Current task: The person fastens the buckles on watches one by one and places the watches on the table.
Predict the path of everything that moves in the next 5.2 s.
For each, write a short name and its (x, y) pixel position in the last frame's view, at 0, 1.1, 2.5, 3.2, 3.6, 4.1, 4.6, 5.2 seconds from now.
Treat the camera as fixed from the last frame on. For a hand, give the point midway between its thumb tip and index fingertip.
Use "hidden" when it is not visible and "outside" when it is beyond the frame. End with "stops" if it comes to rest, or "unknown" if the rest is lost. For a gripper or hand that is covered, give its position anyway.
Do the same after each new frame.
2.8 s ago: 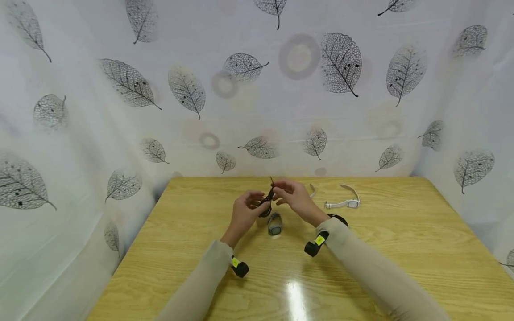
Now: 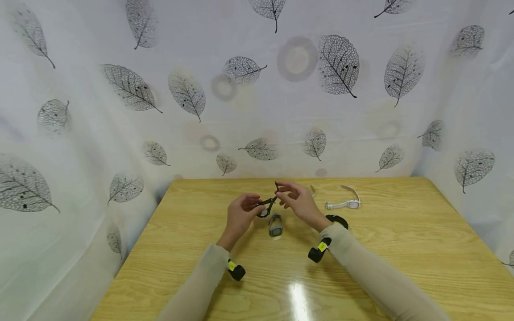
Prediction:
right hand: (276, 188) (270, 197) (268, 201) stops

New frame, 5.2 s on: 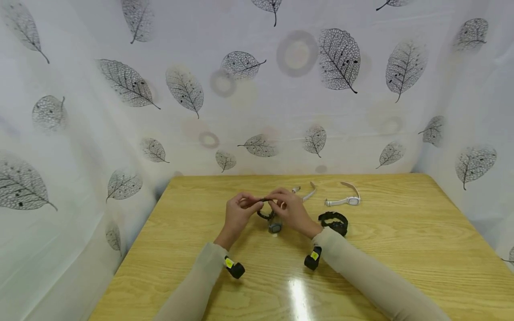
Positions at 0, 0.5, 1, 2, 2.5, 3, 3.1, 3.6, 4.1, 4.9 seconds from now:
black round-faced watch: (265, 209) (265, 208) (265, 207) (264, 205) (260, 198) (260, 198) (260, 198) (262, 199) (258, 195) (253, 195)
left hand: (259, 202) (260, 202) (258, 201) (258, 200) (250, 194) (251, 194) (252, 194) (255, 197) (253, 194) (248, 192)
right hand: (266, 201) (267, 201) (267, 200) (267, 197) (268, 196) (266, 195) (267, 195) (267, 194) (262, 190) (257, 189)

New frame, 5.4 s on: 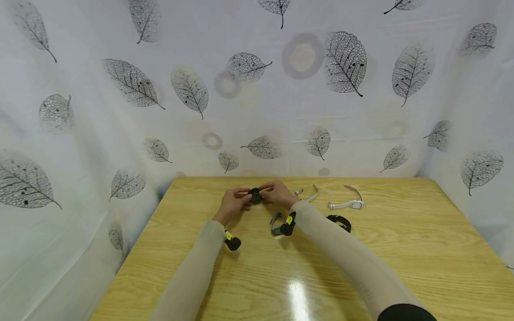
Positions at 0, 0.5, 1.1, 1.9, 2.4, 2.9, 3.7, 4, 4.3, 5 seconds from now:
left hand: (250, 193) (250, 194) (250, 194) (247, 186) (262, 187) (280, 187) (297, 193) (298, 195) stops
right hand: (259, 191) (258, 191) (258, 191) (274, 182) (301, 182) (311, 184) (312, 188) (311, 190) (311, 191) (310, 198)

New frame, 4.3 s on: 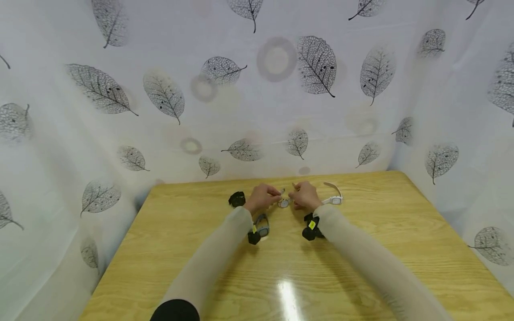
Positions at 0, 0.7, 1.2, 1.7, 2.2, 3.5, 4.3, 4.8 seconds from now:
left hand: (281, 197) (281, 197) (279, 194) (277, 191) (275, 185) (273, 193) (271, 192) (269, 191)
right hand: (292, 190) (291, 197) (290, 190) (288, 183) (286, 177) (290, 182) (287, 188) (287, 190)

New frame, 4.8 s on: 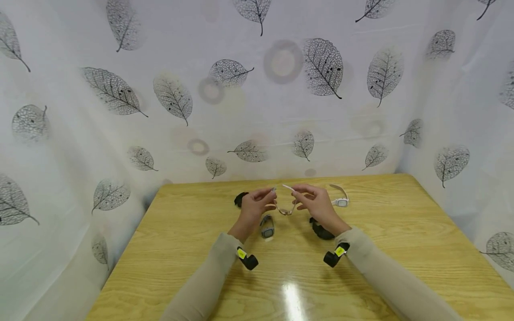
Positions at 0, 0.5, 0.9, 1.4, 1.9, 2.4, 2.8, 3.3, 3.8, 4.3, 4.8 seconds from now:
left hand: (275, 191) (275, 192) (275, 193) (276, 196) (278, 199) (276, 195) (274, 195) (273, 196) (277, 201) (274, 197) (276, 202)
right hand: (292, 191) (290, 192) (288, 194) (285, 197) (282, 200) (281, 196) (283, 198) (282, 199) (279, 202) stops

